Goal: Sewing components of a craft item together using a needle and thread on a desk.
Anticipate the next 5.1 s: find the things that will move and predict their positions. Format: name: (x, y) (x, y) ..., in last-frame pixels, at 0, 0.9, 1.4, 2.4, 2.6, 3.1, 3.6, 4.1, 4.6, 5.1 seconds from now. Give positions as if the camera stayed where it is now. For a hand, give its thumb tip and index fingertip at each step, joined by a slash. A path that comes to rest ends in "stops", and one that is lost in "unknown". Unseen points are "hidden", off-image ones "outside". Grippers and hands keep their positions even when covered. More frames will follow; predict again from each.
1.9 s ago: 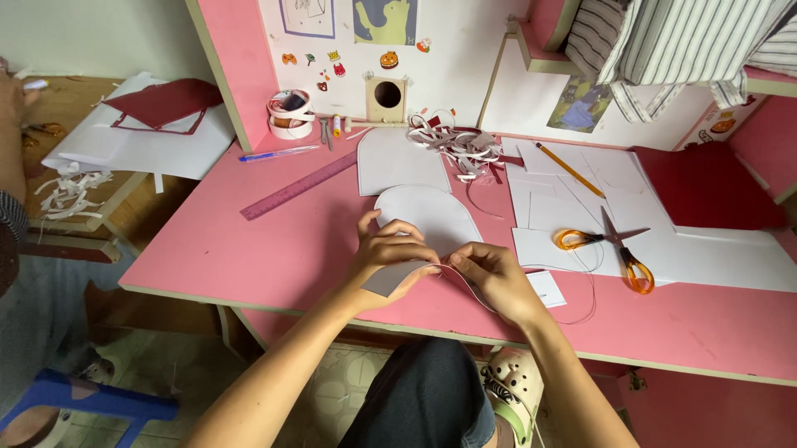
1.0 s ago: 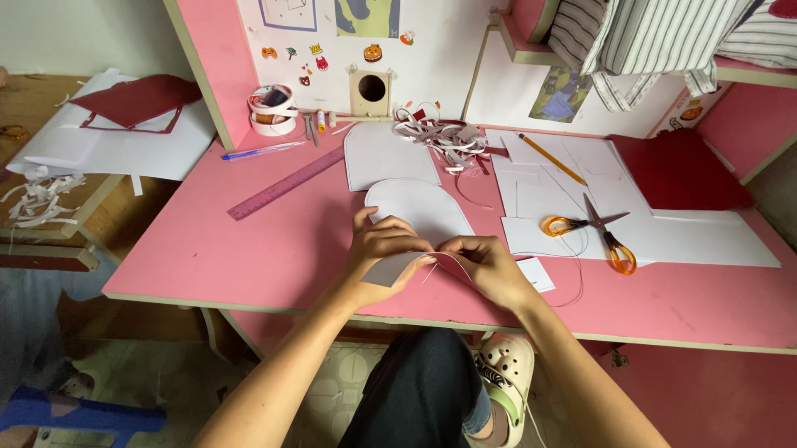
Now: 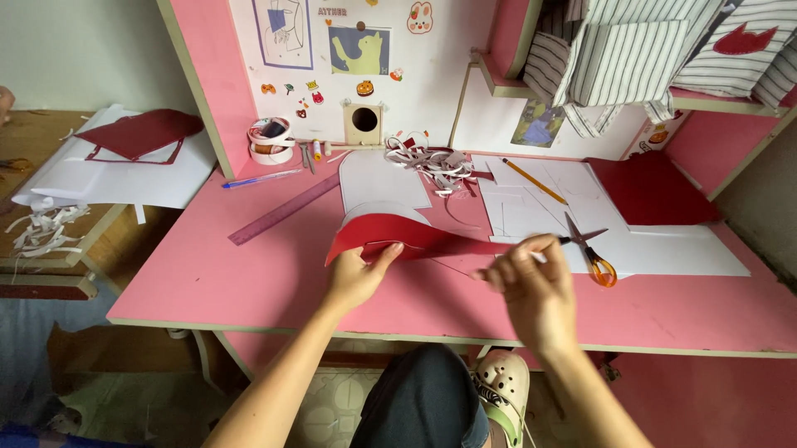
red-and-white arched panel with stitched strip: (401, 233) (397, 238) (399, 231) (411, 238) (412, 240) (443, 257) (456, 281) (441, 271) stops
sewing needle with thread: (473, 275) (412, 262) (640, 277) (431, 264) (419, 260) (451, 291) (557, 265) (449, 293) (444, 298) (444, 302)
left hand: (407, 240)/(398, 239) (411, 250)/(399, 238) (395, 242)/(396, 234) (416, 254)/(409, 251) (420, 254)/(412, 251) (430, 274)/(429, 269) (429, 329)/(436, 313) (419, 322)/(431, 311) stops
right hand: (517, 250)/(519, 252) (409, 265)/(408, 266) (650, 273)/(650, 292) (433, 273)/(432, 266) (421, 263)/(422, 297) (457, 297)/(476, 328) (572, 273)/(566, 268) (455, 283)/(446, 282) (445, 295)/(442, 294) (447, 297)/(443, 295)

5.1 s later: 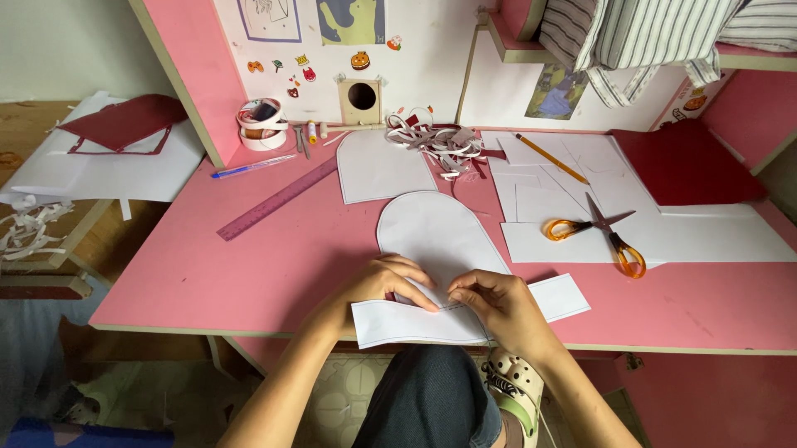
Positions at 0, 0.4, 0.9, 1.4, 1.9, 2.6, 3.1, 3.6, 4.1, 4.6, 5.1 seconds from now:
left hand: (417, 322)/(432, 309) (416, 321)/(429, 310) (418, 322)/(432, 309) (418, 322)/(432, 309) (420, 322)/(433, 310) (421, 324)/(433, 310) (420, 323)/(432, 310) (432, 294)/(446, 298) (436, 296)/(425, 298) (417, 328)/(414, 313) (406, 302)/(416, 309)

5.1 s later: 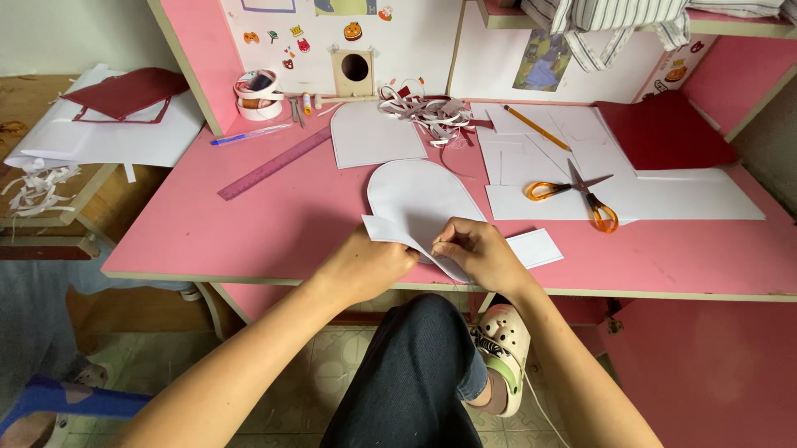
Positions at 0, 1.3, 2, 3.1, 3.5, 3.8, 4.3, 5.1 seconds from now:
red-and-white arched panel with stitched strip: (430, 228) (438, 222) (419, 194) (412, 195) (418, 197) (422, 200) (419, 199) (427, 196)
sewing needle with thread: (433, 248) (444, 241) (453, 224) (424, 222) (430, 222) (434, 224) (428, 229) (429, 229)
left hand: (393, 248)/(402, 254) (428, 250)/(433, 249) (419, 212)/(416, 206) (421, 213)/(415, 196) (425, 209)/(420, 208) (423, 227)/(417, 227) (406, 211)/(410, 211) (409, 215)/(419, 218)
right hand: (433, 249)/(435, 247) (444, 237)/(444, 238) (465, 236)/(470, 228) (428, 238)/(416, 227) (433, 235)/(419, 226) (438, 236)/(424, 229) (431, 244)/(416, 236) (433, 246)/(421, 240)

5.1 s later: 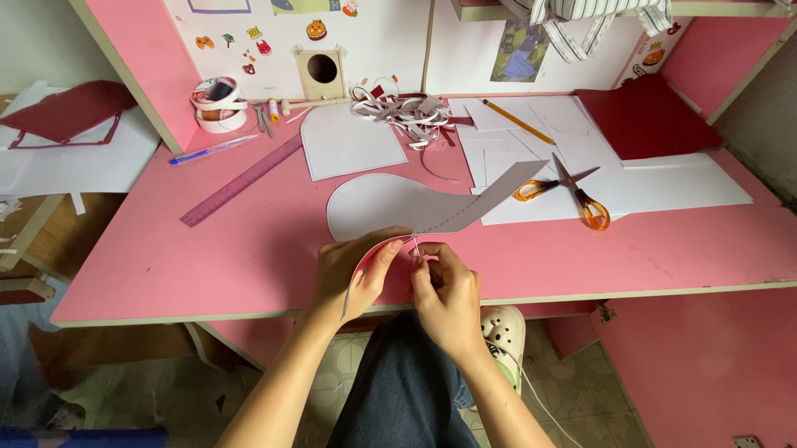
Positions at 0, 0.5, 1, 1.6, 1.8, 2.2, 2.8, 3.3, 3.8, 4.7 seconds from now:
red-and-white arched panel with stitched strip: (411, 215) (424, 220) (413, 226) (414, 228) (416, 229) (399, 215) (409, 224) (398, 225) (397, 220) (409, 231)
sewing needle with thread: (416, 246) (426, 256) hidden hidden hidden (408, 250) hidden hidden hidden (500, 205)
left hand: (393, 238)/(405, 239) (399, 249)/(415, 248) (396, 250)/(410, 245) (402, 256)/(410, 252) (405, 252)/(412, 252) (391, 238)/(394, 236) (404, 253)/(404, 255) (398, 256)/(404, 246) (394, 237)/(403, 240) (401, 261)/(410, 260)
right hand: (421, 265)/(408, 259) (431, 263)/(420, 259) (426, 253)/(414, 259) (429, 251)/(415, 254) (428, 250)/(414, 255) (416, 255)/(403, 256) (421, 258)/(411, 263) (421, 264)/(404, 270) (418, 256)/(401, 260) (497, 214)/(500, 197)

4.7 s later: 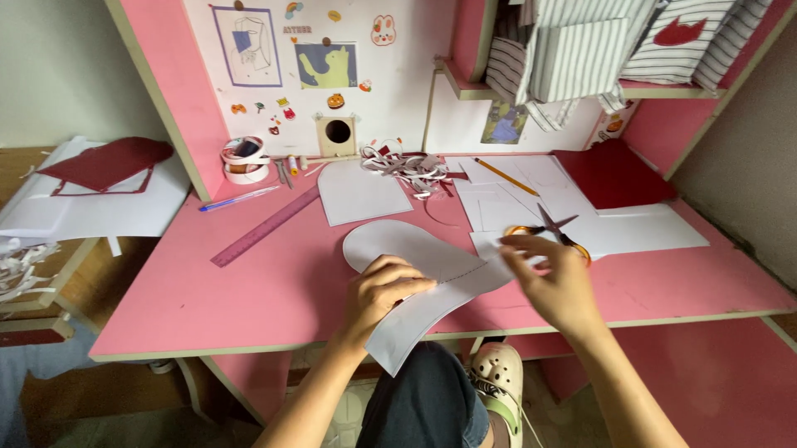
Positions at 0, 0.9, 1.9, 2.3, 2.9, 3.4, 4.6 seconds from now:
red-and-white arched panel with stitched strip: (430, 266) (425, 293) (466, 261) (469, 257) (463, 256) (458, 258) (474, 283)
sewing needle with thread: (501, 245) (698, 200) (485, 242) (467, 243) (460, 243) (459, 244) (772, 247)
left hand: (422, 292)/(430, 290) (330, 290)/(353, 242) (390, 266)/(378, 264) (451, 263)/(448, 270) (436, 237)/(436, 249) (440, 278)/(420, 274) (387, 317)/(388, 315)
right hand: (499, 252)/(500, 238) (723, 200)/(707, 197) (490, 248)/(494, 252) (471, 248)/(475, 254) (464, 252)/(466, 254) (462, 252)/(464, 254) outside/(779, 236)

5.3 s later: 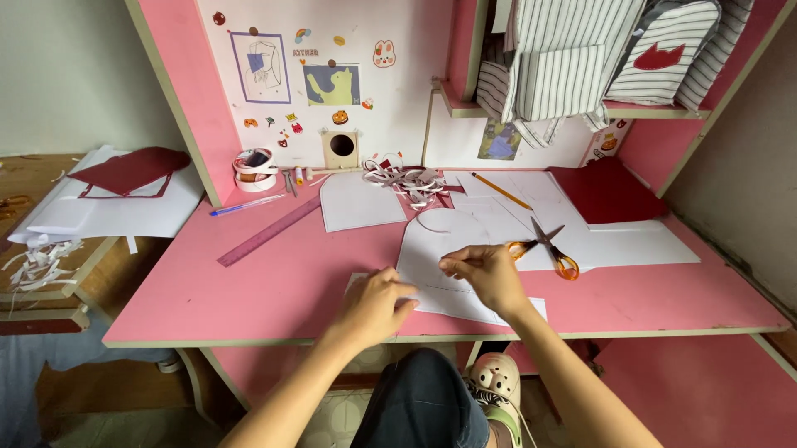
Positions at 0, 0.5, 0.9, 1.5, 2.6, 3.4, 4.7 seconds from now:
sewing needle with thread: (441, 264) (428, 275) (426, 276) (424, 279) (428, 278) (454, 284) (449, 291)
left hand: (411, 305)/(416, 298) (417, 309)/(423, 302) (418, 311)/(427, 307) (395, 283)/(401, 276) (413, 277)/(410, 255) (447, 287)/(432, 291) (430, 280)/(431, 289)
right hand: (439, 265)/(443, 262) (427, 270)/(429, 273) (426, 272)/(428, 274) (426, 275)/(428, 277) (430, 277)/(432, 278) (454, 290)/(448, 289) (453, 293)/(448, 293)

